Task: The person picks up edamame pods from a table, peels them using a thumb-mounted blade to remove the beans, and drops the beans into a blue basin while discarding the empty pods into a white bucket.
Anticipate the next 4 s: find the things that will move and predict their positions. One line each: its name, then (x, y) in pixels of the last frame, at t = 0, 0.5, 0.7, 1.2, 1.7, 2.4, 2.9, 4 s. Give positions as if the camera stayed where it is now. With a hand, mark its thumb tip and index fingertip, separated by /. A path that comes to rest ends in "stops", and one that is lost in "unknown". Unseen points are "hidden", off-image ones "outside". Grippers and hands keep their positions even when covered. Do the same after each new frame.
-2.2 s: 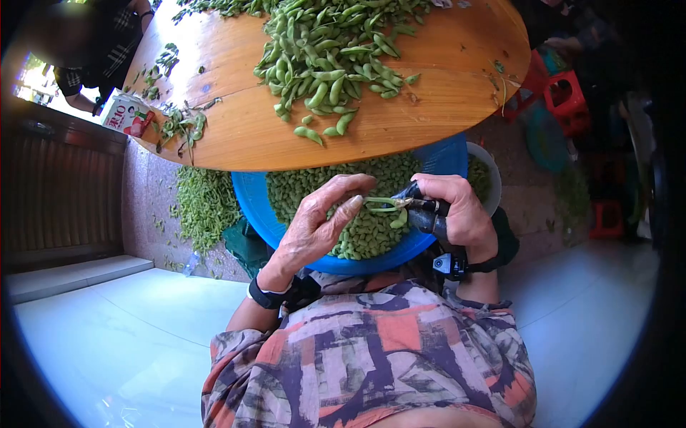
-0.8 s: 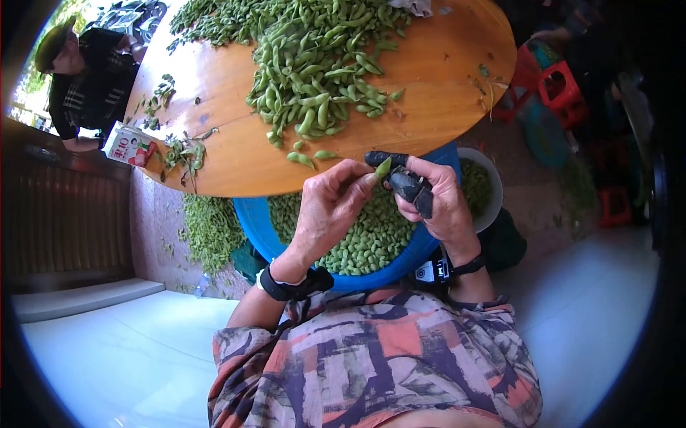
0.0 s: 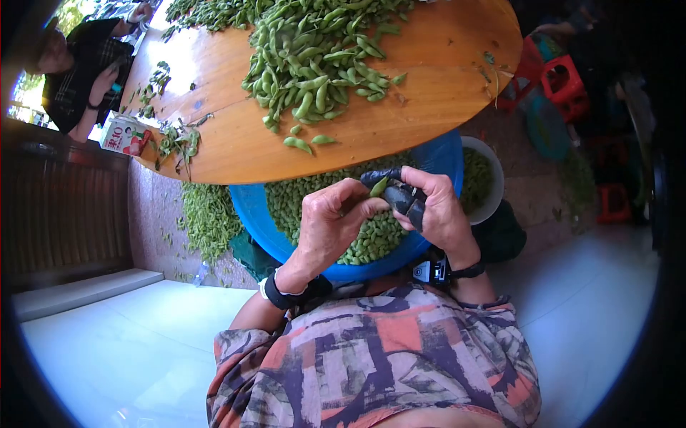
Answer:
green edamame pod: (378, 187) (367, 187) (368, 193) (363, 191) (502, 153) hidden hidden hidden
green edamame pod: (324, 140) (324, 140) (324, 140) (324, 140) (324, 140) (382, 175) (379, 195) hidden
left hand: (381, 205)/(370, 194) (365, 193)/(364, 197) (361, 186)/(367, 207) (364, 198)/(377, 198) (326, 180)/(335, 165) (377, 181)/(367, 186) (376, 199)/(374, 202) (298, 154)/(299, 146)
right hand: (397, 199)/(386, 196) (388, 211)/(381, 194) (389, 208)/(376, 203) (385, 209)/(380, 190) (516, 181)/(513, 159) (404, 186)/(382, 180) (400, 203)/(390, 188) (462, 176)/(455, 165)

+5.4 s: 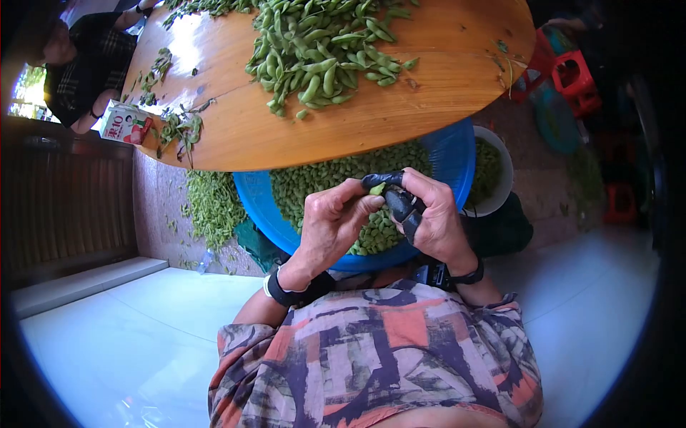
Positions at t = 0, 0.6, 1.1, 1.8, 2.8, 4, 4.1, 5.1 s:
green edamame pod: (377, 189) (368, 185) (413, 175) hidden hidden hidden hidden hidden
small green edamame pod: (302, 114) (302, 114) (302, 114) (302, 114) (302, 114) (335, 178) (355, 184) (386, 189)
left hand: (377, 197)/(371, 203) (367, 184)/(376, 184) (382, 206)/(394, 188) (299, 128)/(297, 115) (234, 169)/(203, 139) (315, 168)/(332, 173) (338, 172)/(354, 178) (377, 191)/(383, 185)
right hand: (392, 202)/(384, 191) (390, 208)/(386, 191) (433, 193)/(429, 184) (525, 166)/(523, 136) (525, 149)/(524, 127) (492, 154)/(481, 134) (451, 164)/(442, 145) (398, 190)/(392, 159)

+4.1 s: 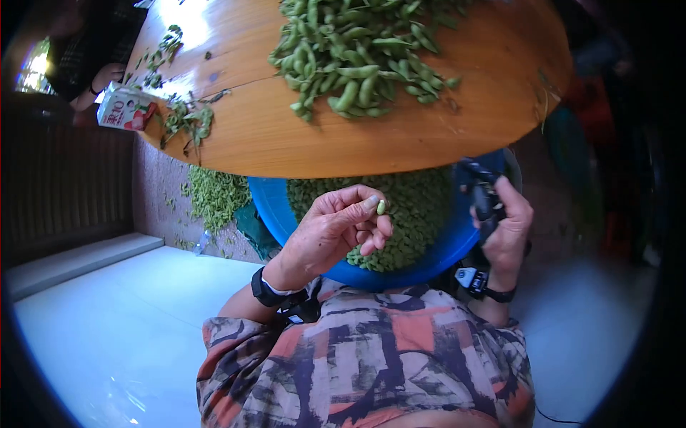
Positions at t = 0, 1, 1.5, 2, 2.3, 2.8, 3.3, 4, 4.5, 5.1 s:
small green edamame pod: (382, 207) (410, 214) (422, 210) hidden hidden hidden hidden hidden hidden hidden
short green edamame pod: (307, 116) (307, 116) (307, 116) (307, 116) (308, 105) (385, 159) (445, 199) (448, 219) (443, 215) (442, 222)
left hand: (367, 195)/(383, 203) (404, 218)/(409, 211) (420, 220)/(421, 200) (287, 121)/(295, 103) (296, 112)/(306, 98) (378, 166)/(369, 155) (445, 211)/(437, 198) (446, 216)/(452, 229) (444, 225)/(436, 225) (443, 229)/(430, 230)
right hand: (480, 199)/(474, 178) (424, 218)/(424, 188) (455, 211)/(456, 184) (553, 195)/(559, 177) (560, 204)/(567, 184) (484, 191)/(469, 174) (459, 206)/(463, 181) (465, 225)/(463, 198) (465, 237)/(448, 213) (457, 241)/(447, 223)

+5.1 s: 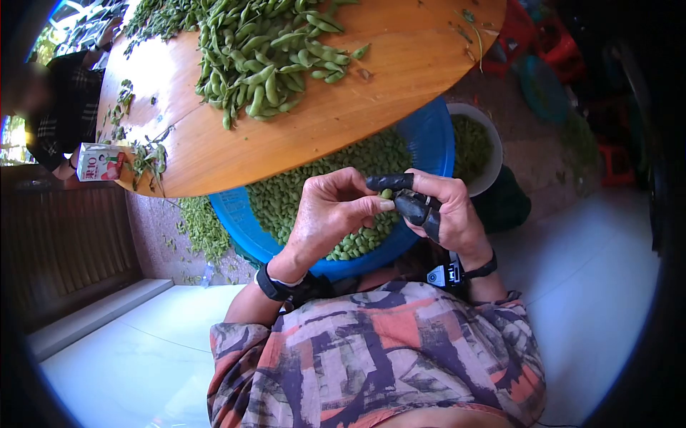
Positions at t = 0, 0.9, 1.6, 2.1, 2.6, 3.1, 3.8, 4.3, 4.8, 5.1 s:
short green edamame pod: (387, 194) (374, 187) (352, 187) (325, 184) hidden hidden hidden hidden hidden hidden
green edamame pod: (227, 118) (227, 118) (227, 118) (227, 118) (227, 118) (203, 122) (305, 132) (326, 136) (336, 140) (338, 141)
left hand: (386, 199)/(373, 204) (365, 183)/(368, 203) (345, 191)/(353, 183) (287, 206)/(306, 164) (221, 153)/(223, 141) (197, 130)/(192, 128) (285, 143)/(287, 140) (301, 127)/(309, 142) (337, 145)/(335, 159) (328, 145)/(323, 166)
right hand: (404, 209)/(388, 193) (389, 191)/(378, 187) (374, 197)/(364, 180) (341, 190)/(325, 169) (538, 127)/(532, 92) (474, 87)/(462, 71) (325, 136)/(302, 135) (357, 118)/(324, 122) (348, 154)/(337, 128) (354, 141)/(349, 147)

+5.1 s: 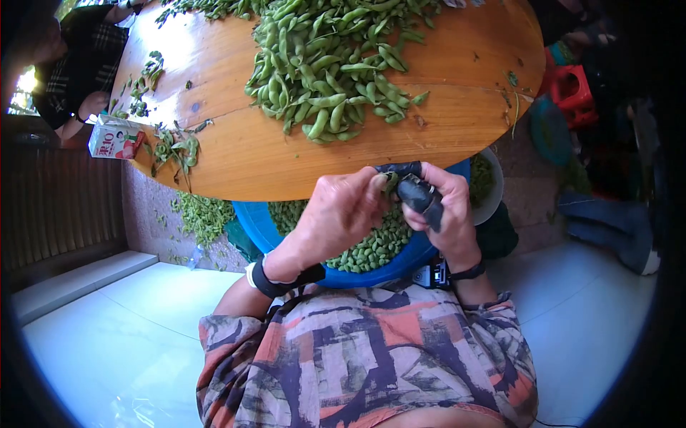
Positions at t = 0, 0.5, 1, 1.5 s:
green edamame pod: (390, 182) (374, 174) (375, 183) (398, 175)
left hand: (385, 187)/(373, 201) (372, 174)/(395, 176) (371, 181)/(394, 181) (384, 187)/(393, 190)
right hand: (408, 189)/(401, 192) (401, 204)/(399, 181) (401, 205)/(395, 174) (426, 176)/(406, 164)

